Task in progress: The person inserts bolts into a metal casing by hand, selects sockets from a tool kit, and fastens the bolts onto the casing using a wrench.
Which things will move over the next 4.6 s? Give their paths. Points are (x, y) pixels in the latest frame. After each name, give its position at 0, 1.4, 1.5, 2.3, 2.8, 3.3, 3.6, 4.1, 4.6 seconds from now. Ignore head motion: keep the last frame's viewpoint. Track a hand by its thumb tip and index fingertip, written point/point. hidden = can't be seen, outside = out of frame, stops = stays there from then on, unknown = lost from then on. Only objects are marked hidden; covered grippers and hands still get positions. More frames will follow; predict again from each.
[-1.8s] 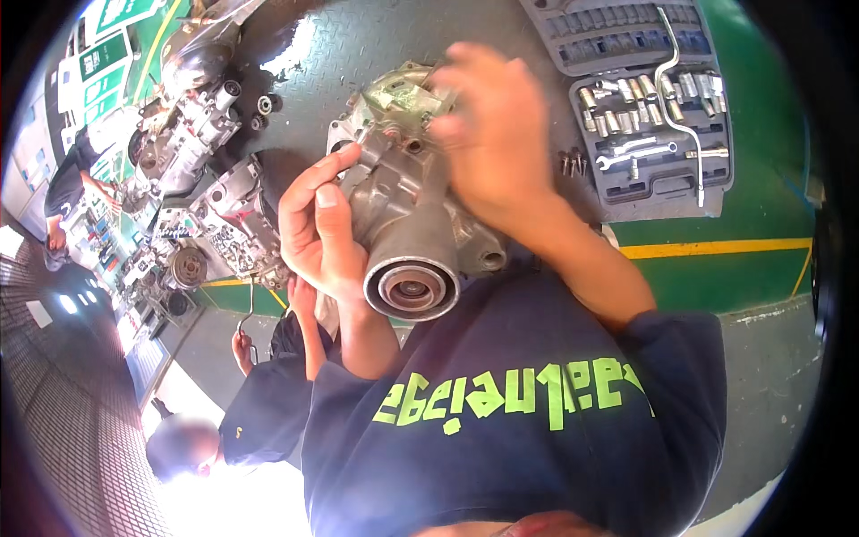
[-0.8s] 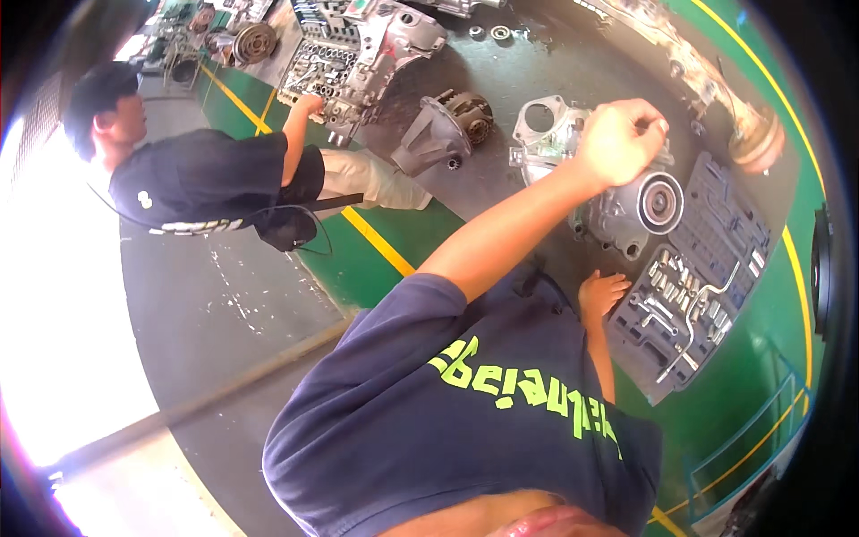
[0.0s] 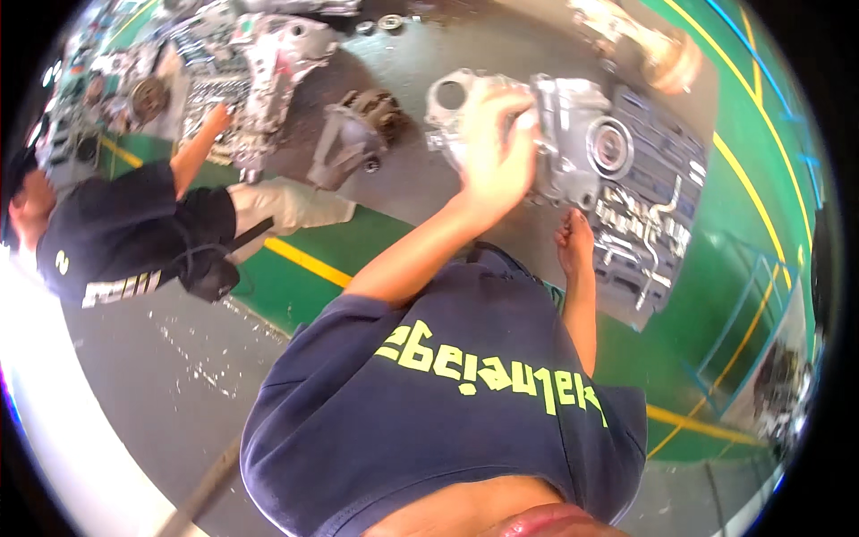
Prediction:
steel bolt: hidden (513, 165) (516, 169) (523, 155) stops
steel bolt: hidden hidden hidden hidden (533, 255) (524, 201) (535, 201) (561, 207) (557, 205)
steel bolt: hidden hidden hidden hidden hidden hidden (587, 244) (617, 236) (607, 186)
small bunch of steel bolts: (569, 231) (580, 256) (583, 257) (578, 254) (543, 259) (575, 246) (577, 267) (617, 248) (611, 246)
left hand: (530, 119)/(531, 102) (522, 162)/(517, 157) (521, 167)/(524, 161) (519, 171)/(517, 146) (530, 267)/(536, 247) (521, 214)/(528, 195) (532, 210)/(531, 195) (559, 219)/(560, 211) (555, 217)/(552, 209)
right hand: (577, 212)/(570, 212) (596, 237)/(581, 231) (598, 236)/(583, 231) (594, 234)/(578, 227) (545, 245)/(525, 253) (577, 241)/(572, 219) (587, 244)/(575, 234) (610, 236)/(608, 227) (610, 186)/(602, 174)

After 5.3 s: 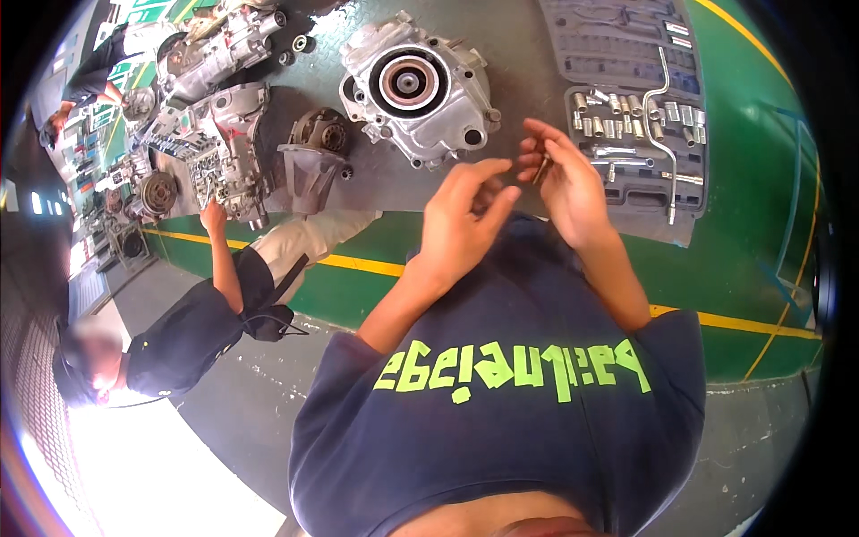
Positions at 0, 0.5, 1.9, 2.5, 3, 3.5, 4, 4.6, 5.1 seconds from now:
chrome crank-shaped speed wrench: (647, 117) (647, 117) (647, 117) (708, 158) (654, 339) (607, 374) (520, 388) (442, 441) (374, 477)
small bunch of steel bolts: (541, 169) (505, 90) hidden hidden hidden hidden hidden hidden hidden
left hand: (506, 190)/(498, 165) (496, 190)/(493, 171) (521, 209)/(520, 199) (516, 204)/(517, 193) (470, 174)/(457, 168) (467, 171)/(447, 158) (449, 172)/(433, 159) unknown
right hand: (549, 144)/(529, 123) (514, 80)/(516, 50) (645, 134)/(650, 123) (722, 126)/(714, 125) (782, 351)/(728, 321) (735, 431)/(685, 386) (644, 487)/(606, 424) (543, 30)/outside (405, 266)/(406, 247)

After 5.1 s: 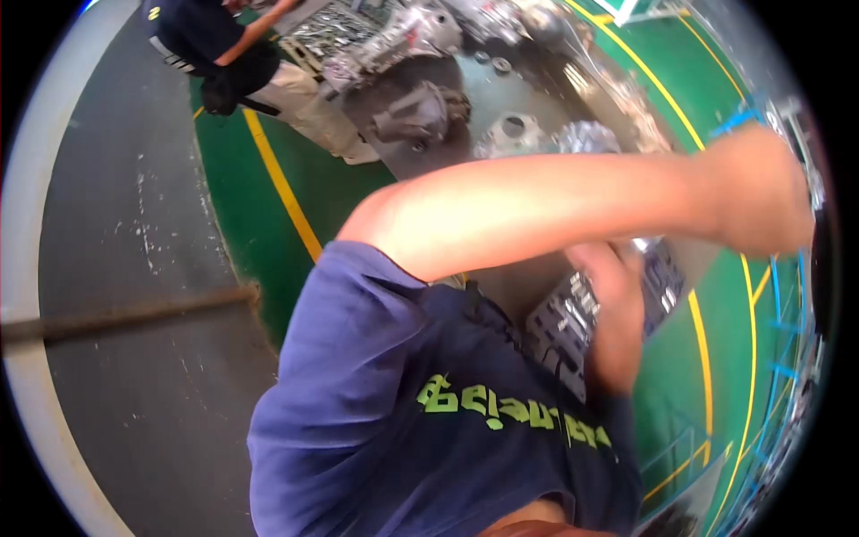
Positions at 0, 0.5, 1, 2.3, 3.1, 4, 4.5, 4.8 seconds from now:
chrome crank-shaped speed wrench: (611, 258) (674, 209) (651, 261) (635, 259) hidden (573, 256) (598, 272) (612, 259)
left hand: (770, 286)/(763, 277) (729, 394)/(728, 377) (762, 234)/(743, 224) (702, 282)/(691, 257) (704, 271)/(684, 259) (741, 315)/(699, 315) (738, 330)/(704, 320) (589, 133)/(590, 154)
right hand: (600, 215)/(603, 210) (671, 196)/(656, 188) (628, 248)/(627, 249) (575, 235)/(570, 239) (647, 194)/(636, 210) (532, 194)/(518, 208) (566, 215)/(548, 205) (648, 221)/(627, 219)

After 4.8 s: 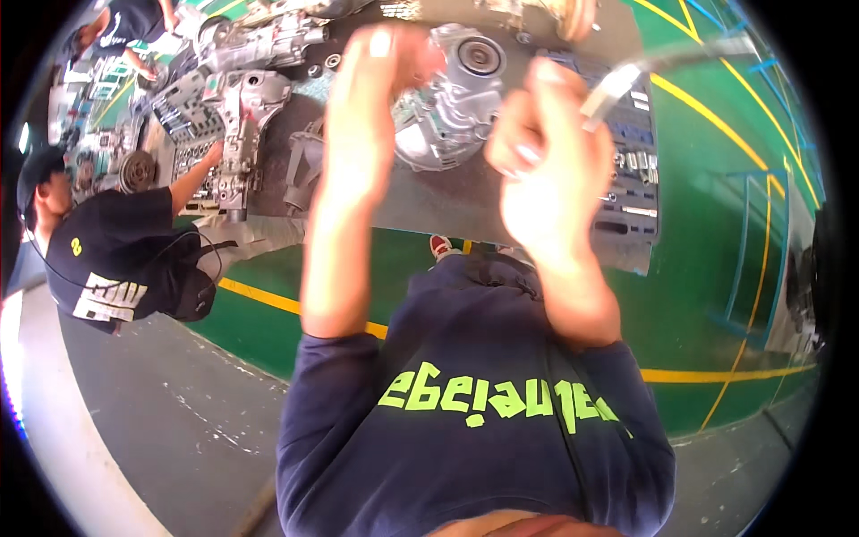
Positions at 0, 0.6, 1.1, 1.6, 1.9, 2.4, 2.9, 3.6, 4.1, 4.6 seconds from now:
chrome crank-shaped speed wrench: (557, 138) (638, 247) (670, 242) (588, 179) (616, 156) (651, 176) (666, 193) (619, 161) (598, 176) (596, 104)
left hand: (412, 50)/(441, 64) (480, 135)/(508, 139) (406, 167)/(418, 112) (349, 199)/(329, 128) (356, 198)/(333, 129) (382, 206)/(366, 130) (454, 190)/(442, 153) (445, 117)/(426, 96) (435, 113)/(428, 102) (434, 119)/(430, 101)
right hand: (551, 66)/(530, 86) (671, 161)/(621, 174) (775, 215)/(771, 221) (761, 180)/(759, 187) (749, 145)/(734, 169) (790, 227)/(756, 218) (756, 176)/(731, 176) (638, 70)/(616, 48) (641, 97)/(626, 70) outside

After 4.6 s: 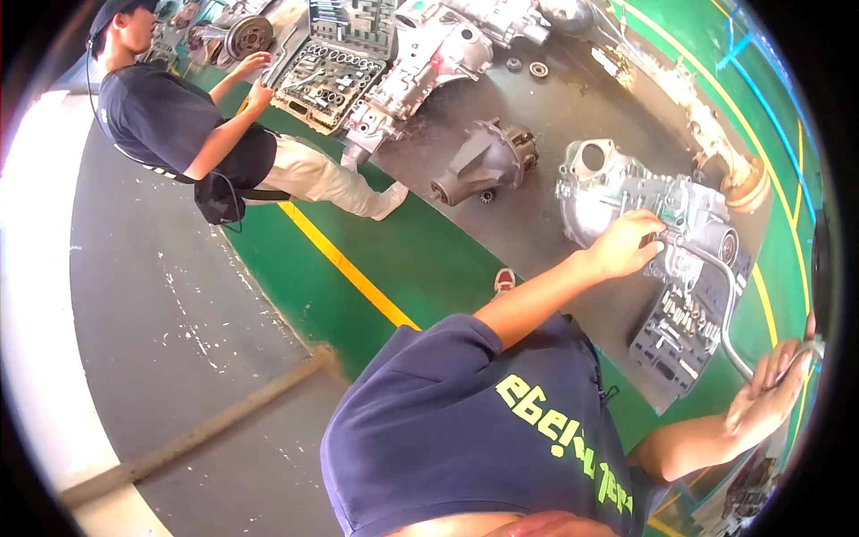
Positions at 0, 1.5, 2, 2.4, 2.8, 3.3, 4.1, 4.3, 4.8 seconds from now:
chrome crank-shaped speed wrench: (765, 381) (794, 211) (816, 297) (807, 362) (769, 365) (754, 348) (731, 325) (762, 209) (772, 232)
right hand: (808, 350)/(810, 318) (780, 181)/(771, 180) unknown

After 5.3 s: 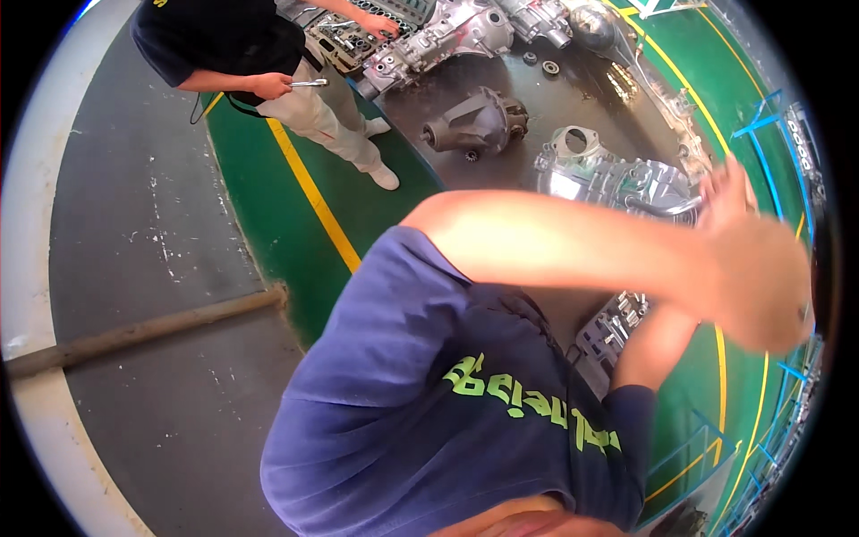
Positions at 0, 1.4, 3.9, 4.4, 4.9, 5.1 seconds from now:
chrome crank-shaped speed wrench: (722, 196) (682, 262) (697, 347) (749, 313) (735, 344) hidden
right hand: (725, 166)/(717, 176) (685, 204)/(686, 183) (703, 328)/(695, 324) (709, 266)/(700, 254) (721, 309)/(708, 294) (730, 274)/(725, 263)

